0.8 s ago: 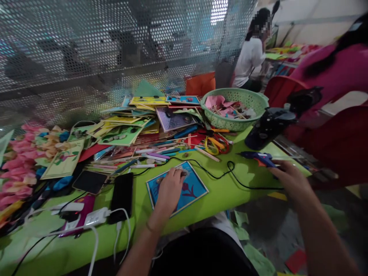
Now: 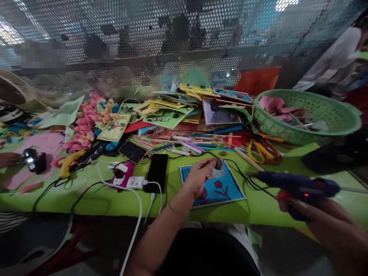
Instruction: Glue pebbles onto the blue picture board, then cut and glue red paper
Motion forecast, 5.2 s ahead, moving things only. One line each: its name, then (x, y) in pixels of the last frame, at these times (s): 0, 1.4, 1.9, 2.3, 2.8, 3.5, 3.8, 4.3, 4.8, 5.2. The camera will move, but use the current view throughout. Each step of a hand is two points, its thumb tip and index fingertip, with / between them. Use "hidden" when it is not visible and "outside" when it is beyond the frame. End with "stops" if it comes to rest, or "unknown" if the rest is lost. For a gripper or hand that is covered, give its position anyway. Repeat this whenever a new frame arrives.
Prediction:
blue hot glue gun: (299, 189) (276, 180) stops
right hand: (290, 201)/(287, 200) (262, 187)/(258, 188) (257, 186)/(256, 189) stops

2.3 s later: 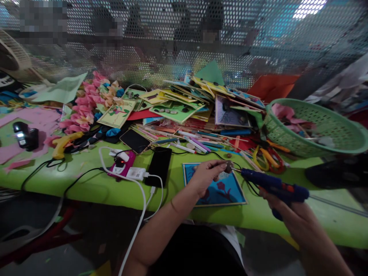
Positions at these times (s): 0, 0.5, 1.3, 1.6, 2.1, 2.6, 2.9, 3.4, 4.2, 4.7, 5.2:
blue hot glue gun: (276, 188) (278, 188) (277, 188) (277, 187) (277, 186) (274, 186) (276, 187) (291, 190) (292, 196) (295, 198) (294, 199)
dark gray-brown pebble: (228, 166) (229, 167) (229, 169) (230, 168) (231, 169) (230, 169) (231, 168) (229, 166) (224, 172) stops
left hand: (230, 165)/(230, 164) (230, 165)/(230, 164) (233, 167)/(233, 166) (231, 166)/(231, 165) (233, 167)/(232, 166) (233, 167)/(231, 166) (232, 167)/(231, 165) (230, 166)/(230, 164) (222, 175)/(222, 172) stops

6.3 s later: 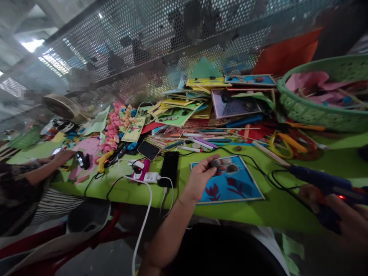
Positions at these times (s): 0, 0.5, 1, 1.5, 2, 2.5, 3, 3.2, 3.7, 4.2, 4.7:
blue hot glue gun: hidden hidden hidden (259, 187) (254, 184) (252, 185) (254, 184) (256, 185) (256, 188) (257, 187) (287, 185)
round gray-green pebble: (216, 163) (211, 166) (200, 165) (206, 171) (207, 172) (208, 172) (211, 173) (209, 173) (209, 172) (206, 170) (195, 178)
left hand: (221, 168)/(219, 157) (211, 167)/(213, 158) (200, 168)/(201, 158) (208, 176)/(208, 164) (208, 177)/(209, 166) (210, 178)/(209, 166) (212, 179)/(212, 167) (211, 178)/(210, 166) (210, 178)/(210, 166) (207, 176)/(205, 164) (198, 181)/(199, 171)

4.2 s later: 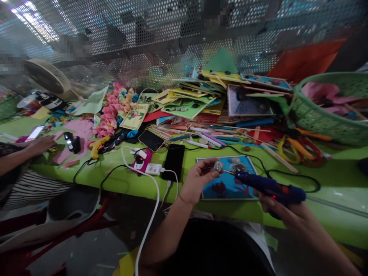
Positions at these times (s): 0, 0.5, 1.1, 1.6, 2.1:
blue hot glue gun: (270, 188) (303, 188) (313, 186) (309, 187) (310, 186)
round gray-green pebble: (219, 166) (203, 173) (212, 170) stops
left hand: (221, 172)/(217, 160) (205, 177)/(208, 167) (208, 173)/(214, 167) (208, 174)/(210, 170) (210, 177)/(211, 168)
right hand: (262, 197)/(263, 206) (290, 194)/(285, 198) (297, 197)/(289, 197) stops

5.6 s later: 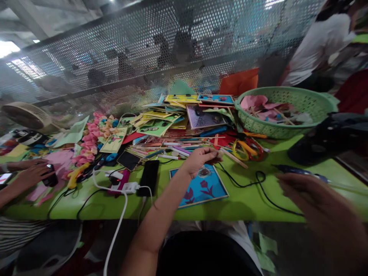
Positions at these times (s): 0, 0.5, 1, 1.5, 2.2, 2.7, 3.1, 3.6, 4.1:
small tan pebble: (219, 154) (208, 178) (193, 179) (188, 178) (187, 179) (189, 177) (198, 184) (205, 184) (228, 192)
left hand: (222, 152)/(219, 155) (206, 179)/(206, 181) (171, 202)/(174, 195) (171, 203)/(173, 194) (172, 203)/(173, 193) (172, 194)/(173, 184) (195, 185)/(198, 181) (204, 185)/(204, 182) (229, 194)/(226, 189)
right hand: (279, 185)/(277, 179) (210, 183)/(211, 177) (191, 181)/(195, 179) (188, 180)/(191, 177) (188, 180)/(190, 178) (189, 178)/(192, 181) (201, 184)/(202, 191) (246, 187)/(237, 185) (229, 196)/(237, 208)

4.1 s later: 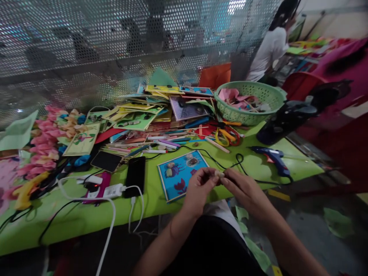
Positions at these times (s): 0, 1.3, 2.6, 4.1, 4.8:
blue hot glue gun: (273, 156) (273, 156) (273, 156) (278, 169) (261, 175)
small tan pebble: (219, 176) (225, 177) (226, 177) (212, 170) (211, 170)
left hand: (221, 176)/(217, 173) (229, 176)/(222, 174) (229, 176)/(224, 174) (215, 171)/(210, 165) (213, 172)/(210, 166)
right hand: (220, 178)/(227, 188) (224, 178)/(233, 187) (229, 177)/(233, 188) (273, 178)/(264, 174) (252, 183)/(250, 188)

